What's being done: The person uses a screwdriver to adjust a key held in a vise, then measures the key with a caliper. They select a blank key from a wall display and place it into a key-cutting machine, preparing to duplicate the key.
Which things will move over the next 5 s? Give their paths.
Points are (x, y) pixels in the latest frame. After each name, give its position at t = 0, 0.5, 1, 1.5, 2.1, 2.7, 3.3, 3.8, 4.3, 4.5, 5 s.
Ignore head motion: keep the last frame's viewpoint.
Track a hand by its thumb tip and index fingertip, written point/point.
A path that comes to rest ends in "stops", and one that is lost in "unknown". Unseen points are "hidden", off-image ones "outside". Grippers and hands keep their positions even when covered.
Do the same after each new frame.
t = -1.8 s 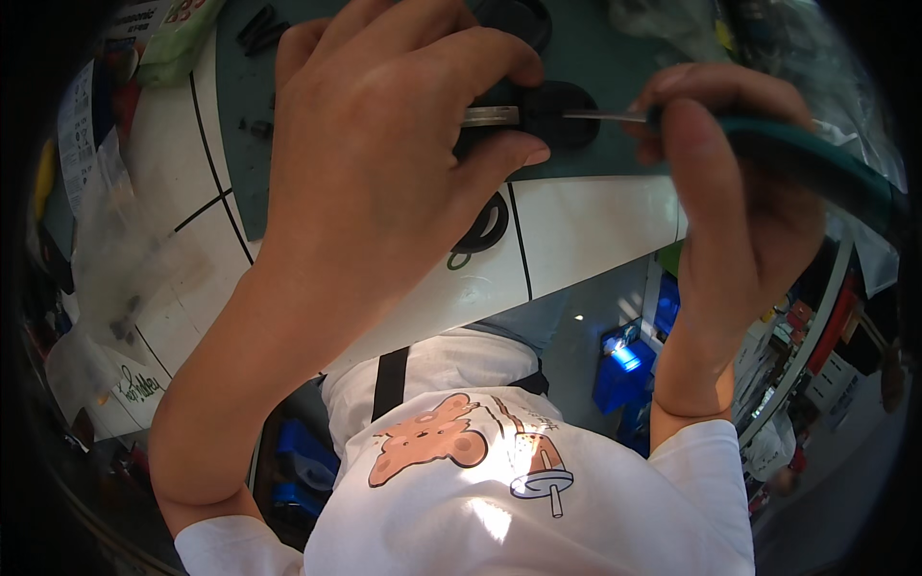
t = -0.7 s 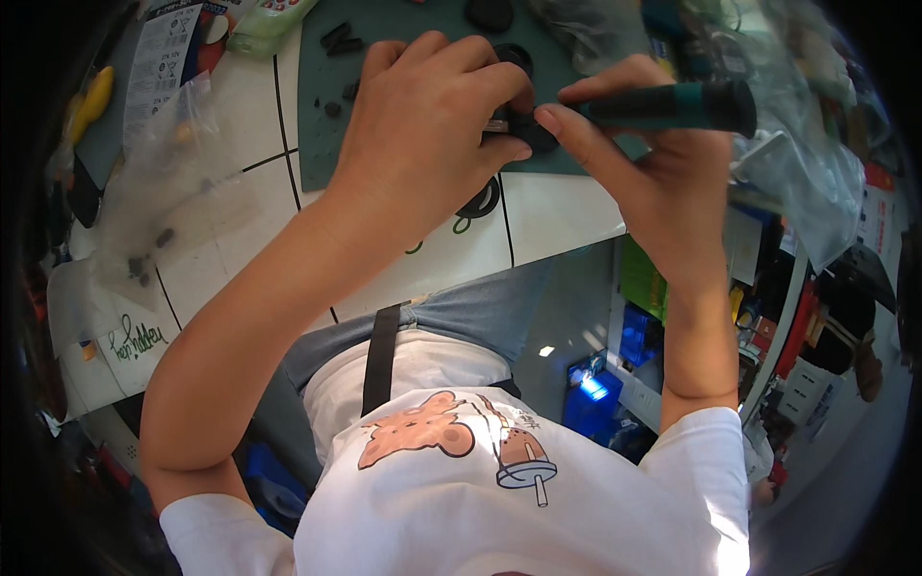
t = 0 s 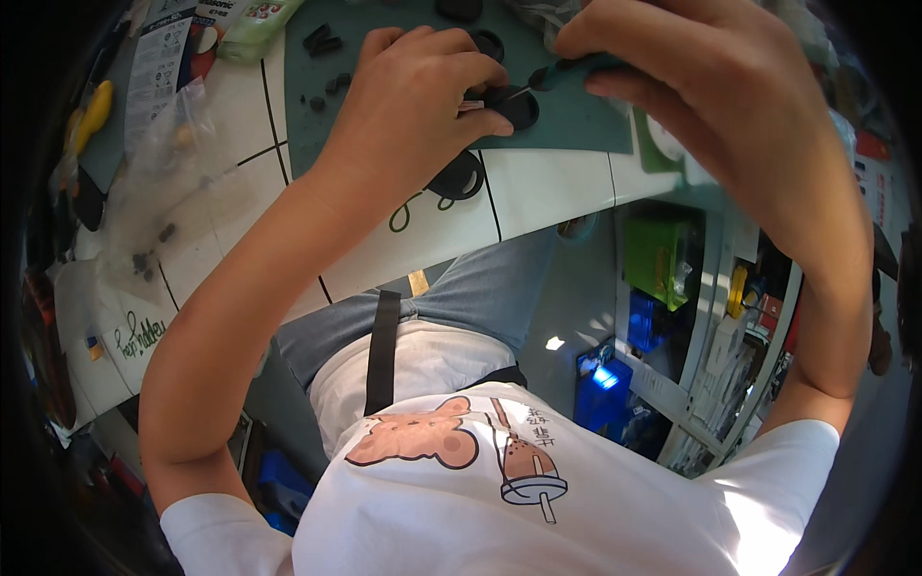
teal and black precision screwdriver: (588, 68) (594, 83) (553, 91) (599, 75) outside outside outside stops
long screwdriver with orange and dark green handle: hidden hidden hidden hidden (56, 180) (49, 194) (753, 18) (711, 93) (684, 70) (684, 75) (660, 45)
car key with black head: (513, 108) (514, 109) (516, 109) (516, 108) (548, 112) (529, 111) (509, 111) (517, 113) stops
left hand: (485, 115)/(486, 86) (488, 128)/(496, 84) (497, 130)/(491, 95) (492, 129)/(494, 93) (524, 138)/(524, 103) (522, 138)/(520, 117) (488, 131)/(495, 90) (490, 130)/(499, 91) (486, 135)/(492, 99) (490, 135)/(492, 99) (515, 104)/(498, 94)
right hand: (616, 69)/(614, 49) (615, 102)/(628, 81) (625, 124)/(601, 92) (585, 90)/(604, 68) outside (103, 86)/(87, 96) (651, 10)/(643, 17) (622, 83)/(609, 75) (596, 69)/(583, 57) (583, 73)/(576, 61) (655, 97)/outside

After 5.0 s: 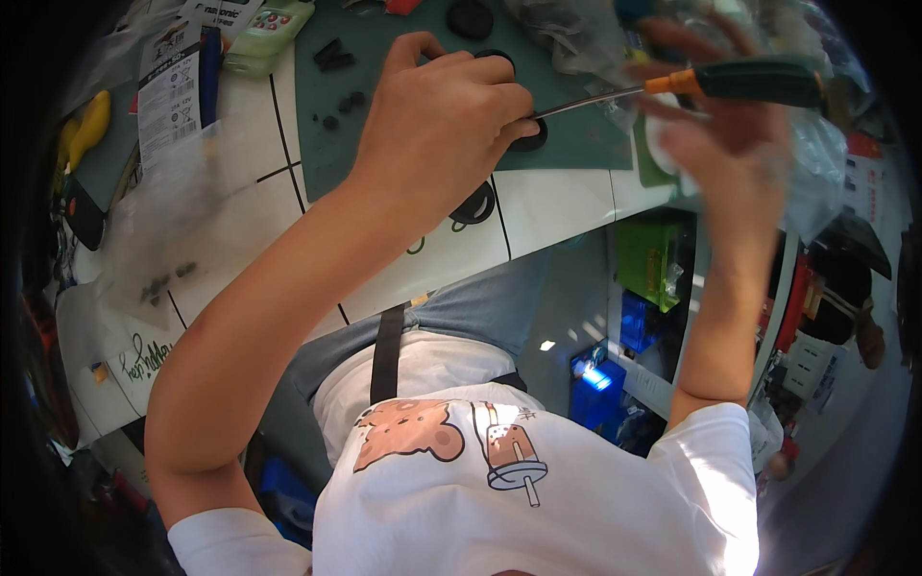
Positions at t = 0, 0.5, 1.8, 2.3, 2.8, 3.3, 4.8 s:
long screwdriver with orange and dark green handle: (674, 84) (673, 96) (653, 86) (616, 151) (607, 235) (623, 178) (606, 192)
car key with black head: (530, 132) (526, 130) (529, 124) (528, 148) (534, 159) stops
left hand: (523, 125)/(507, 115) (503, 142)/(511, 100) (505, 141)/(512, 99) (508, 175)/(515, 128) (515, 184)/(524, 139) (512, 173)/(512, 156) (509, 174)/(512, 165)
right hand: (667, 135)/(694, 17) (714, 162)/(713, 81) (722, 155)/(671, 96) (683, 190)/(654, 148) (611, 228)/(581, 220) (655, 217)/(616, 166) (652, 222)/(630, 178)

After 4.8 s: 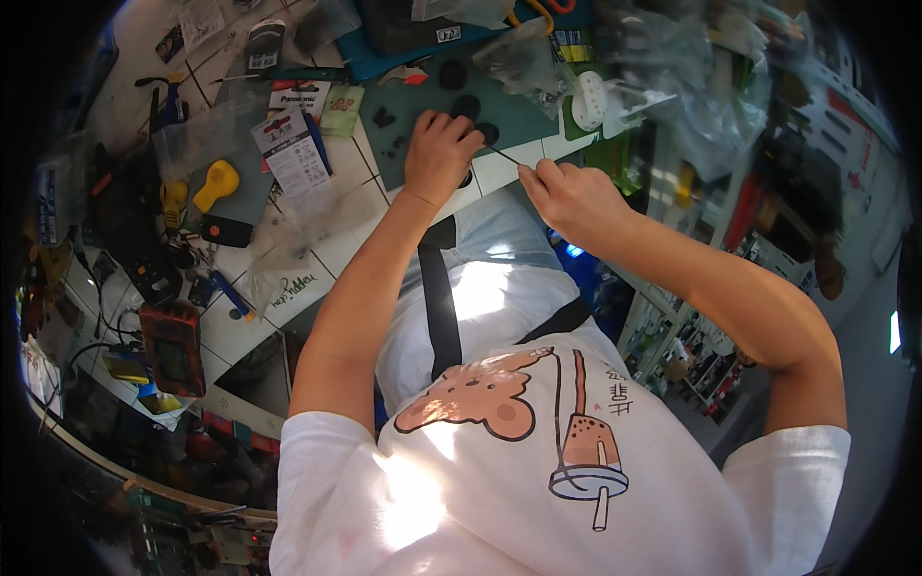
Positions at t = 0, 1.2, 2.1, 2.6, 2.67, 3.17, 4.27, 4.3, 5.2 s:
long screwdriver with orange and dark green handle: (524, 168) (529, 162) (533, 168) (604, 220) (596, 220) (562, 150) hidden hidden hidden
car key with black head: (487, 134) (484, 134) (485, 134) (491, 129) (502, 123) (509, 115) stops
car key with black head: (465, 108) (465, 108) (465, 108) (465, 108) (465, 108) (465, 108) hidden hidden (442, 136)
left hand: (476, 145)/(477, 143) (476, 144)/(475, 140) (477, 147)/(477, 128) (480, 144)/(479, 118) (487, 139)/(484, 112) (411, 202)/(411, 188) (434, 199)/(437, 188) (447, 196)/(448, 187) (416, 158)/(420, 138)
right hand: (543, 188)/(534, 167) (553, 190)/(530, 159) (531, 172)/(525, 169) (601, 230)/(595, 207) (594, 230)/(588, 206) (556, 159)/(552, 133) (407, 151)/(398, 145) (397, 150)/(388, 145) (463, 136)/(458, 132)

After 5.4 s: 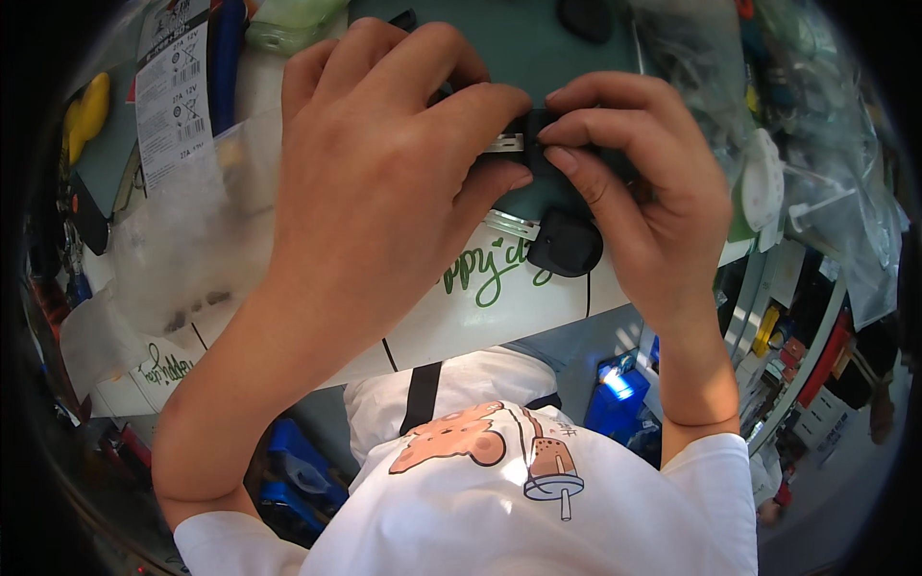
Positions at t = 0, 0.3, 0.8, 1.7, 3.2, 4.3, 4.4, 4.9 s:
long screwdriver with orange and dark green handle: hidden hidden hidden (644, 199) (766, 304) (850, 182) (849, 181) (854, 194)
car key with black head: (539, 143) (543, 142) (548, 139) (558, 146) (556, 139) stops
left hand: (505, 173)/(537, 107) (498, 171)/(520, 107) (502, 173)/(522, 108) (490, 183)/(514, 112) (489, 131)/(495, 88) (515, 182)/(538, 117) (519, 184)/(544, 118) (511, 169)/(531, 111)
right hand: (572, 148)/(561, 130) (574, 147)/(567, 130) (575, 146)/(568, 128) (614, 253)/(641, 176) (759, 393)/(782, 297) (857, 238)/(845, 164) (854, 236)/(845, 164) (856, 237)/(862, 161)

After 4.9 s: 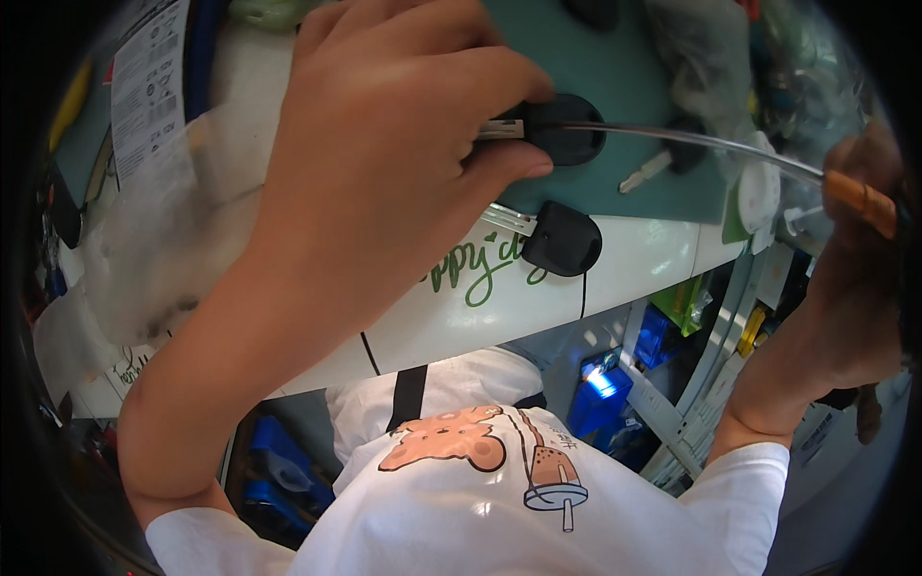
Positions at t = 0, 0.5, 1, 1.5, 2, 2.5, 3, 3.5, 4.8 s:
long screwdriver with orange and dark green handle: (859, 200) (828, 220) (831, 182) (820, 191) (843, 198) (832, 181) (751, 182) (685, 177) (732, 237)
car key with black head: (560, 130) (569, 131) (566, 126) (566, 121) (569, 136) (556, 141) (574, 134) (552, 137) (560, 149)
left hand: (505, 160)/(530, 99) (524, 150)/(536, 105) (528, 113)/(523, 103) (514, 142)/(529, 86) (539, 165)/(527, 118) (529, 171)/(518, 130) (578, 139)/(589, 104) (546, 180)/(546, 99) (539, 186)/(548, 144)

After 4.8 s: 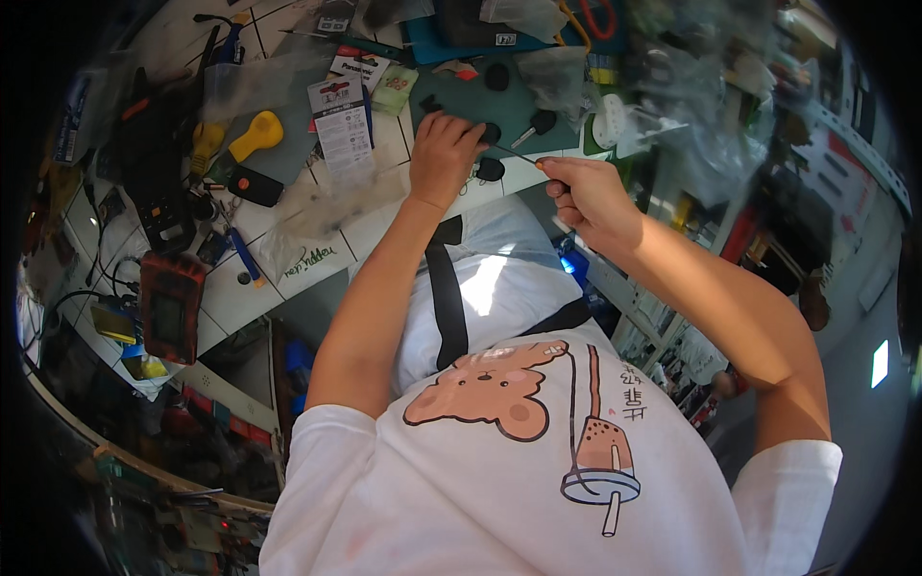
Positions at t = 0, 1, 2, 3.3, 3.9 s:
long screwdriver with orange and dark green handle: (545, 167) (530, 168) (533, 170) (522, 162) (540, 166)
right hand: (544, 165)/(535, 166) (543, 195)/(533, 171) (553, 199)/(539, 176) (533, 188)/(536, 178) (536, 178)/(533, 167)

